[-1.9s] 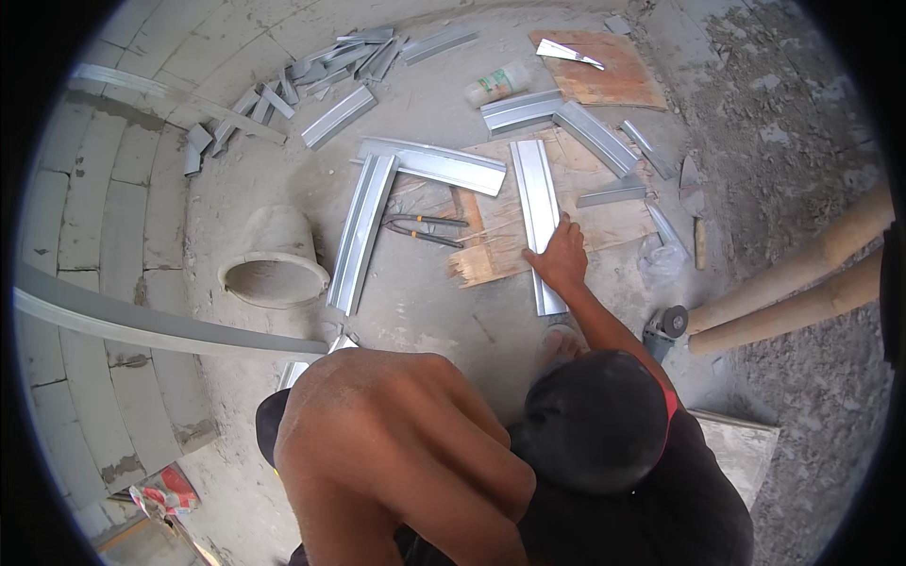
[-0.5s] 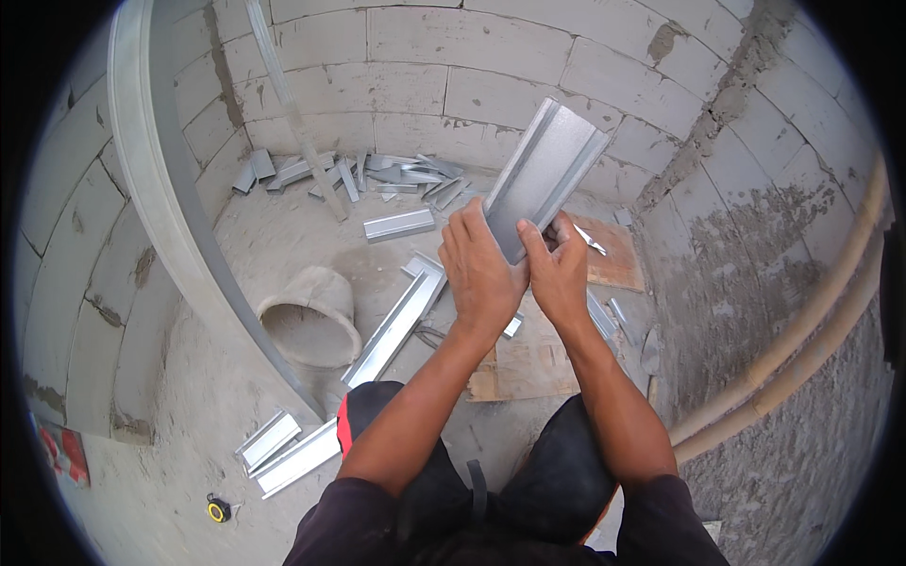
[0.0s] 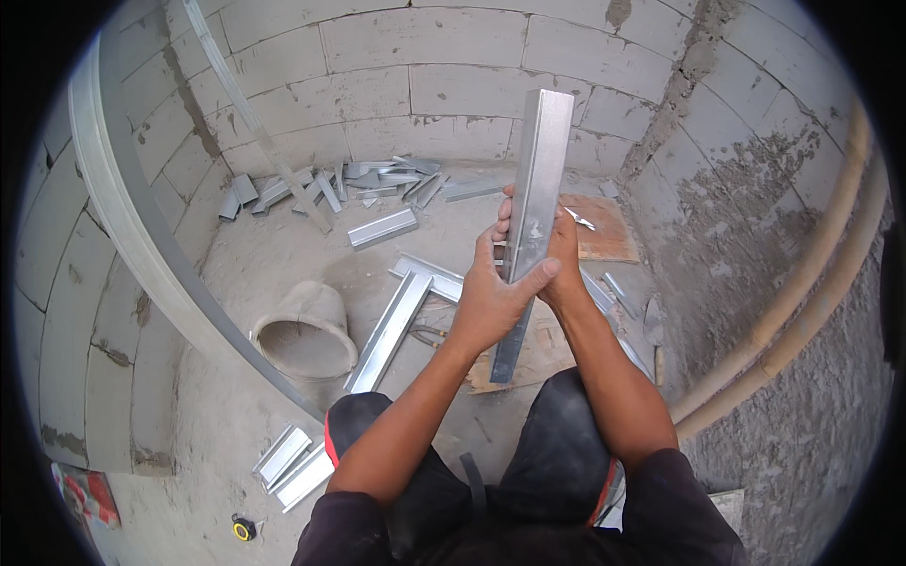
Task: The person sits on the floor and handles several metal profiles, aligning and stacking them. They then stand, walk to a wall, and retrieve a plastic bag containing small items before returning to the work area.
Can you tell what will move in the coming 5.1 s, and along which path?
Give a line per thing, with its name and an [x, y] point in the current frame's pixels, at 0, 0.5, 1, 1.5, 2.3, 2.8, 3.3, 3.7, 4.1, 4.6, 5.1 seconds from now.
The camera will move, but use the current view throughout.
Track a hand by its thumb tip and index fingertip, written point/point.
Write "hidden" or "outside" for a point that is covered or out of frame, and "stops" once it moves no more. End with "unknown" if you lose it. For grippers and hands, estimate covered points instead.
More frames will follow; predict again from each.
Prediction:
long silver metal channel: [528, 243] [505, 232] [514, 225] [524, 223] [527, 222] [524, 227] [524, 233] [525, 229] [524, 228] [516, 228] [511, 226]
left hand: [553, 264]/[505, 227] [538, 247]/[488, 232] [542, 255]/[489, 227] [551, 262]/[503, 220] [547, 261]/[503, 227] [546, 259]/[501, 227] [545, 271]/[522, 223] [539, 271]/[524, 217] [538, 273]/[522, 218] [530, 283]/[523, 221] [523, 286]/[519, 221]
right hand: [521, 203]/[508, 190] [535, 210]/[523, 182] [530, 235]/[505, 215] [549, 226]/[512, 210] [554, 234]/[512, 210] [555, 236]/[511, 209] [519, 232]/[521, 194] [509, 235]/[522, 195] [508, 237]/[522, 195] [491, 247]/[522, 197] [487, 249]/[523, 196]

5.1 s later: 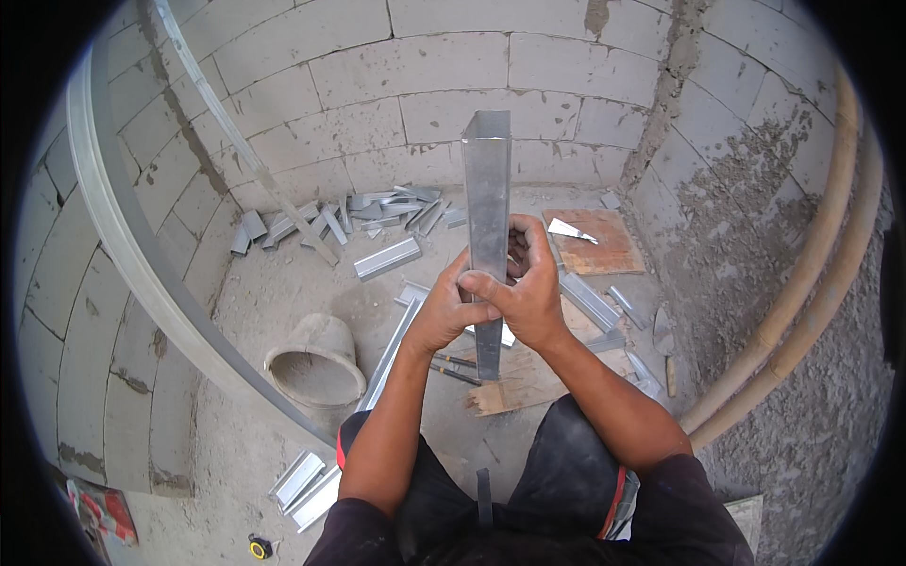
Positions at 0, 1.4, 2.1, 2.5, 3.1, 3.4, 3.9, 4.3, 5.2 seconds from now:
long silver metal channel: [488, 255] [504, 274] [540, 380] [531, 380] [540, 371] [541, 372] [538, 373] [524, 413] [524, 413]
short silver metal channel: [589, 303] [589, 303] [589, 303] [589, 303] [589, 303] [589, 303] [590, 296] [593, 291] [534, 350]
left hand: [504, 312]/[502, 247] [504, 294]/[478, 249] [548, 387]/[521, 372] [541, 385]/[513, 368] [537, 377]/[512, 359] [531, 370]/[515, 360] [524, 377]/[511, 367] [518, 370]/[502, 361] [498, 329]/[536, 339]
right hand: [461, 280]/[499, 223] [540, 251]/[552, 204] [613, 357]/[617, 342] [610, 352]/[603, 337] [602, 350]/[605, 339] [597, 359]/[609, 351] [602, 320]/[614, 301] [593, 320]/[612, 296] [563, 382]/[560, 375]

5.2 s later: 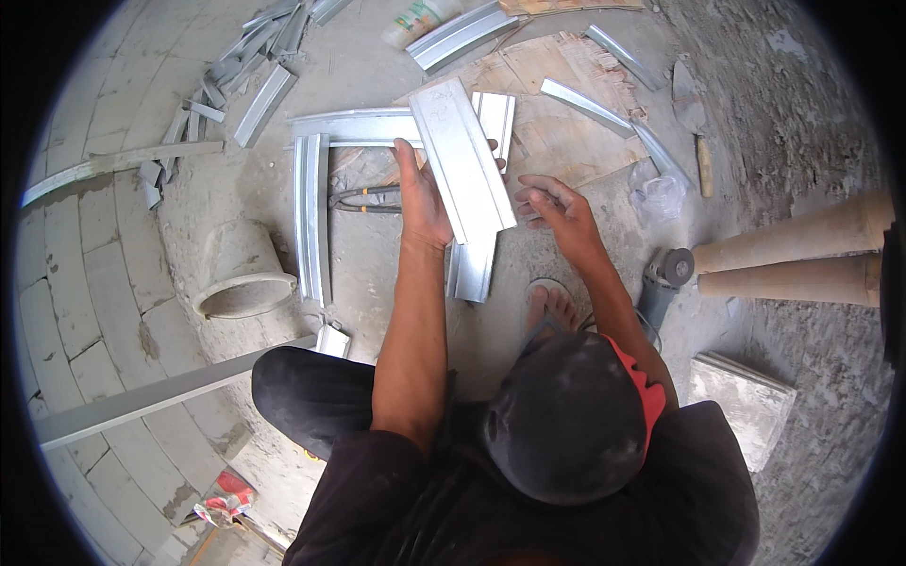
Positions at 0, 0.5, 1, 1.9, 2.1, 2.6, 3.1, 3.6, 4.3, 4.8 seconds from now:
short silver metal channel: [462, 160] [441, 163] [490, 201] [482, 134] [519, 130] [573, 132] [470, 190] [380, 201] [392, 181] [409, 154]
short silver metal channel: [462, 37] [462, 37] [462, 37] [462, 37] [462, 37] [462, 37] [462, 37] [461, 39] [474, 14] [576, 91]
left hand: [394, 145]/[471, 131] [383, 162]/[460, 127] [425, 171]/[502, 170] [509, 169]/[422, 145] [518, 165]/[453, 128] [457, 158]/[454, 159] [447, 193]/[459, 168] [368, 219]/[371, 199] [381, 207]/[378, 183] [391, 191]/[390, 163]
right hand: [529, 195]/[526, 179] [496, 227]/[494, 198] [548, 200]/[542, 185] [510, 218]/[507, 189] [528, 208]/[529, 176] [574, 193]/[583, 165] [533, 133]/[508, 100] [477, 38]/[491, 37] [487, 15]/[494, 8] [578, 55]/[558, 56]

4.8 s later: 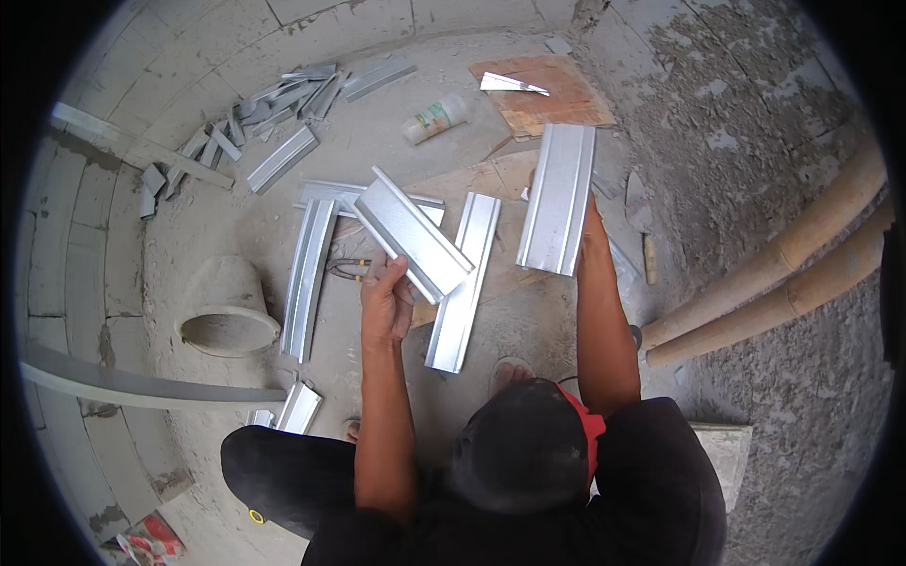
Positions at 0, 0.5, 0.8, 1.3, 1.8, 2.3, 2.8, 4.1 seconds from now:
short silver metal channel: [412, 235] [419, 241] [419, 243] [476, 258] [430, 236] [317, 174] stops
short silver metal channel: [556, 198] [559, 231] [554, 202] [566, 179] [582, 166] [568, 169] stops
short ribbed metal channel: [260, 420] [260, 420] [260, 420] [260, 420] [260, 420] [259, 427] [258, 433] [163, 467]
left hand: [405, 257]/[403, 236] [410, 264]/[405, 244] [413, 261]/[407, 250] [476, 289]/[450, 270] [425, 265]/[399, 260] [370, 319]/[362, 316] [273, 435]/[264, 432] [108, 480]/[117, 438]
right hand: [561, 170]/[546, 170] [563, 216]/[554, 213] [553, 209]/[554, 205] [584, 187]/[580, 193] [585, 193]/[592, 184] [586, 173]/[589, 172] [603, 231]/[602, 222] [580, 249]/[579, 237]

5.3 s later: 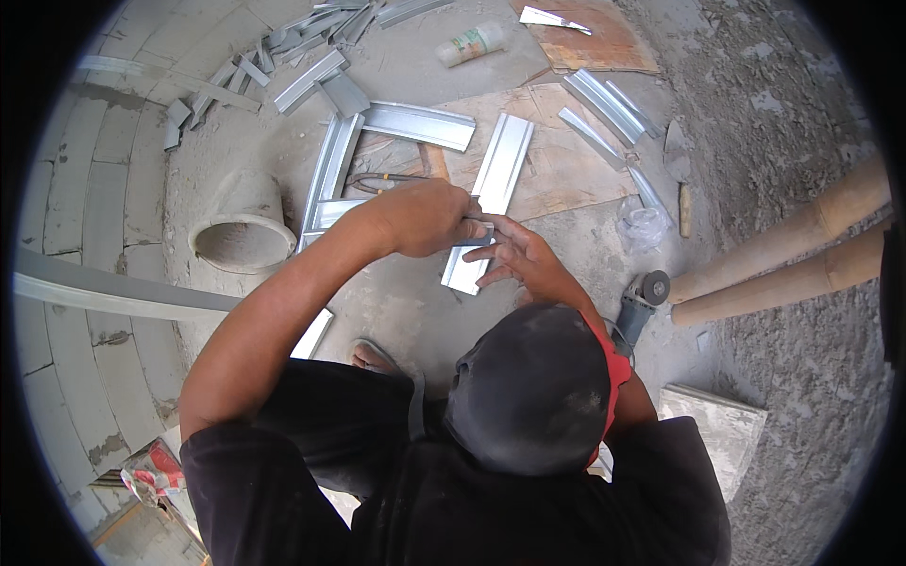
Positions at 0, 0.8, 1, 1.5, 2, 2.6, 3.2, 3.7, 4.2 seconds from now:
long silver metal channel: [494, 191] [494, 191] [494, 191] [494, 191] [494, 191] [482, 180] [486, 238] stops
short ribbed metal channel: [396, 219] [459, 195] [479, 200] [509, 140] [528, 147] [569, 129] [526, 152] [516, 153] [515, 162]
left hand: [475, 237]/[457, 230] [459, 130]/[451, 155] [473, 144]/[470, 165] [507, 144]/[488, 127] [434, 130]/[431, 144] [494, 181]/[453, 157] [468, 202]/[437, 184] [481, 142]/[465, 156] [517, 178]/[520, 178]
right hand: [494, 244]/[477, 218] [490, 240]/[496, 217] [489, 248]/[501, 223] [512, 184]/[517, 175] [520, 201]/[524, 194] [551, 192]/[550, 185] [523, 208]/[524, 199] [523, 220]/[522, 205] [583, 181]/[577, 161]

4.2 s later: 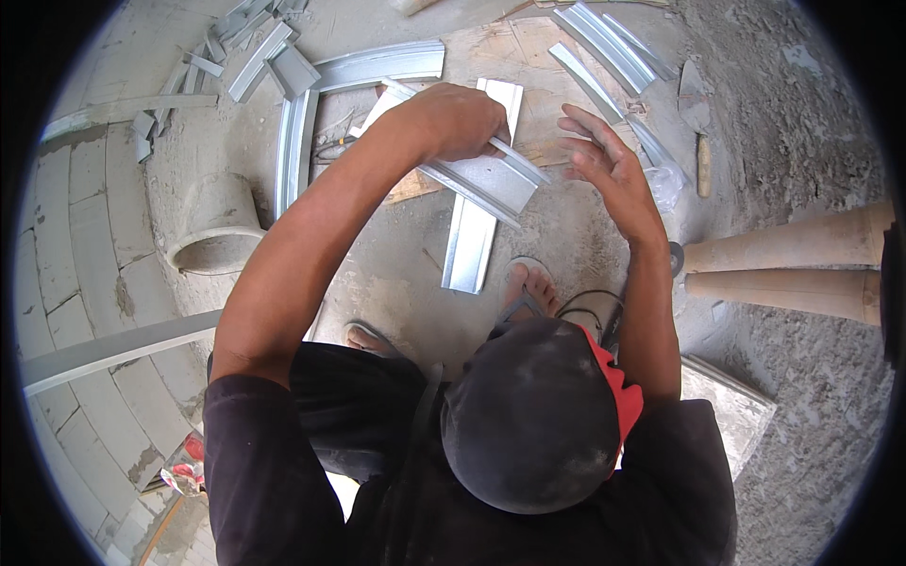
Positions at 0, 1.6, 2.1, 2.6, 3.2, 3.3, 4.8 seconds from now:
short ribbed metal channel: [460, 156] [466, 147] [471, 164] [469, 149] [466, 131] stops
left hand: [490, 146]/[496, 143] [474, 178]/[495, 134] [441, 164]/[400, 130] [488, 130]/[419, 111] [484, 110]/[422, 91] stops
right hand: [571, 149]/[565, 118] [527, 134]/[524, 125] [494, 202]/[503, 181] [495, 202]/[508, 172] [493, 191]/[505, 161] [493, 191]/[505, 160] [499, 200]/[506, 185]

